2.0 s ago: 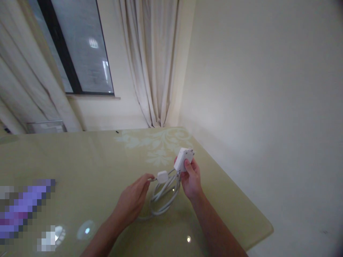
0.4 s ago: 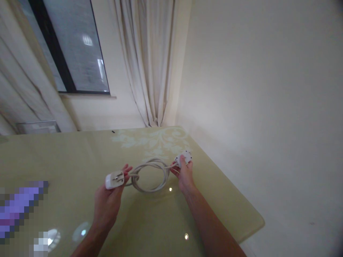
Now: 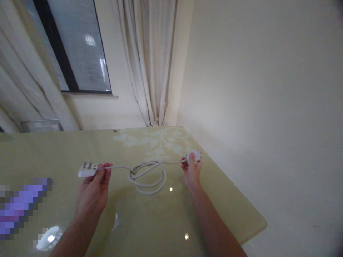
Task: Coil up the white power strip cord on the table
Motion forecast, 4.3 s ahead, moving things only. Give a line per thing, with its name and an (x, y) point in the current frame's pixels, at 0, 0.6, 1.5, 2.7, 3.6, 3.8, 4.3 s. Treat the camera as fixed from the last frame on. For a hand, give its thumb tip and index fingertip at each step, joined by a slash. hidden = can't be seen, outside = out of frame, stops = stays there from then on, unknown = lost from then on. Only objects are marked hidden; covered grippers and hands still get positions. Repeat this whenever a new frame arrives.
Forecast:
white power strip with cord: (148, 175) (148, 183) (133, 174) (95, 167) (95, 167) (95, 167) (84, 177)
right hand: (192, 151)/(192, 156) (180, 159)/(186, 159) (154, 176)/(156, 170) (148, 183)/(151, 190) (148, 191)/(142, 181) (148, 190)/(143, 181) (149, 181)/(148, 175)

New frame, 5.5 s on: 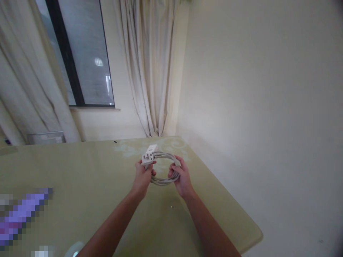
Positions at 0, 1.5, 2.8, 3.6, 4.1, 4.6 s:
white power strip with cord: (160, 166) (145, 157) (138, 157) (139, 150) (139, 153) (140, 156)
left hand: (155, 161)/(149, 158) (143, 149)/(145, 151) (138, 146)/(136, 146) (132, 144)/(127, 148) (131, 151)/(133, 149) (139, 149)/(142, 151)
right hand: (172, 167)/(173, 158) (153, 148)/(152, 151) (152, 159)/(150, 161) (173, 139)/(171, 141) (178, 130)/(176, 134) (156, 143)/(156, 146)

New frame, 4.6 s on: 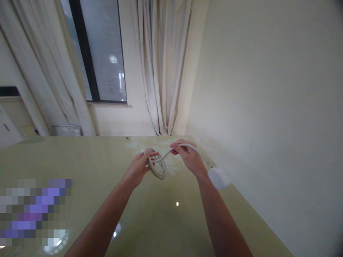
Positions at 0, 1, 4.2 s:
white power strip with cord: (159, 161) (129, 150) (159, 166)
left hand: (152, 149)/(155, 152) (116, 140)/(124, 141) (150, 161)/(151, 160)
right hand: (172, 145)/(171, 148) (166, 149)/(166, 147) (223, 135)/(218, 136)

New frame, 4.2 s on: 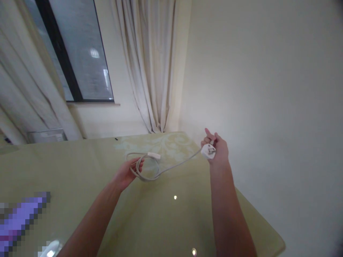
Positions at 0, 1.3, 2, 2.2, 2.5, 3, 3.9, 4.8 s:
white power strip with cord: (150, 165) (151, 162) (154, 156) (154, 162) (147, 159) (146, 166) (146, 176) (147, 173)
left hand: (141, 161)/(142, 159) (143, 157)/(144, 165) (144, 157)/(148, 157) (145, 154)/(149, 162) (135, 150)/(138, 160) (138, 152)/(139, 161) (143, 158)/(142, 169) (146, 157)/(147, 152)
right hand: (212, 128)/(208, 129) (160, 154)/(159, 163) (163, 146)/(160, 147) (158, 151)/(155, 155) (168, 147)/(167, 147) (167, 151)/(163, 150) (160, 158)/(156, 159) (151, 148)/(153, 146)

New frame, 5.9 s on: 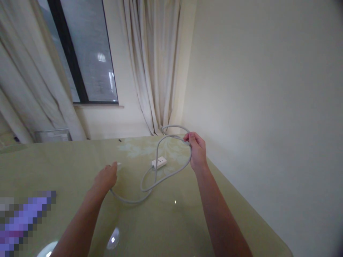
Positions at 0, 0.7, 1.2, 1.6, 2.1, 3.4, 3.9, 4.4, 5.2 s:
white power strip with cord: (160, 166) (153, 169) (155, 171) (157, 167) (151, 172) (156, 171) (161, 178) (159, 184) (162, 194)
left hand: (112, 171)/(116, 168) (141, 149)/(143, 145) (150, 153)/(155, 150) (145, 150)/(144, 158) (141, 146)/(144, 150) (137, 155)/(135, 159) (159, 193)/(156, 207) (163, 242)/(168, 214) (163, 250)/(170, 225)
right hand: (190, 132)/(186, 140) (157, 172)/(160, 170) (156, 153)/(155, 145) (184, 140)/(182, 136) (151, 158)/(149, 155) (207, 128)/(204, 130) (197, 130)/(194, 131) (204, 129)/(199, 132) (228, 131)/(215, 130)

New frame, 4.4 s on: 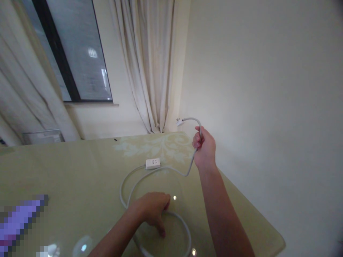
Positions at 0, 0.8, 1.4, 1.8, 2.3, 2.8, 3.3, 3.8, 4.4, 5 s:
white power strip with cord: (156, 182) (160, 191) (165, 188) (163, 189) (162, 196) (163, 207) (164, 199) (157, 206) (166, 194) (163, 196)
left hand: (162, 238)/(167, 210) (163, 245)/(169, 221) (191, 203)/(181, 185) (153, 197)/(149, 182) (142, 198)/(149, 191) (147, 197)/(150, 191) (149, 199)/(150, 193) (144, 196)/(151, 187) (135, 188)/(137, 187) (135, 183)/(150, 187)
right hand: (201, 125)/(196, 128) (225, 126)/(212, 126) (209, 163)/(202, 158) (190, 188)/(185, 188) (137, 186)/(146, 184) (153, 189)/(150, 183) (183, 168)/(184, 171) (179, 192)/(186, 192) (171, 165)/(174, 170) (183, 147)/(180, 155)

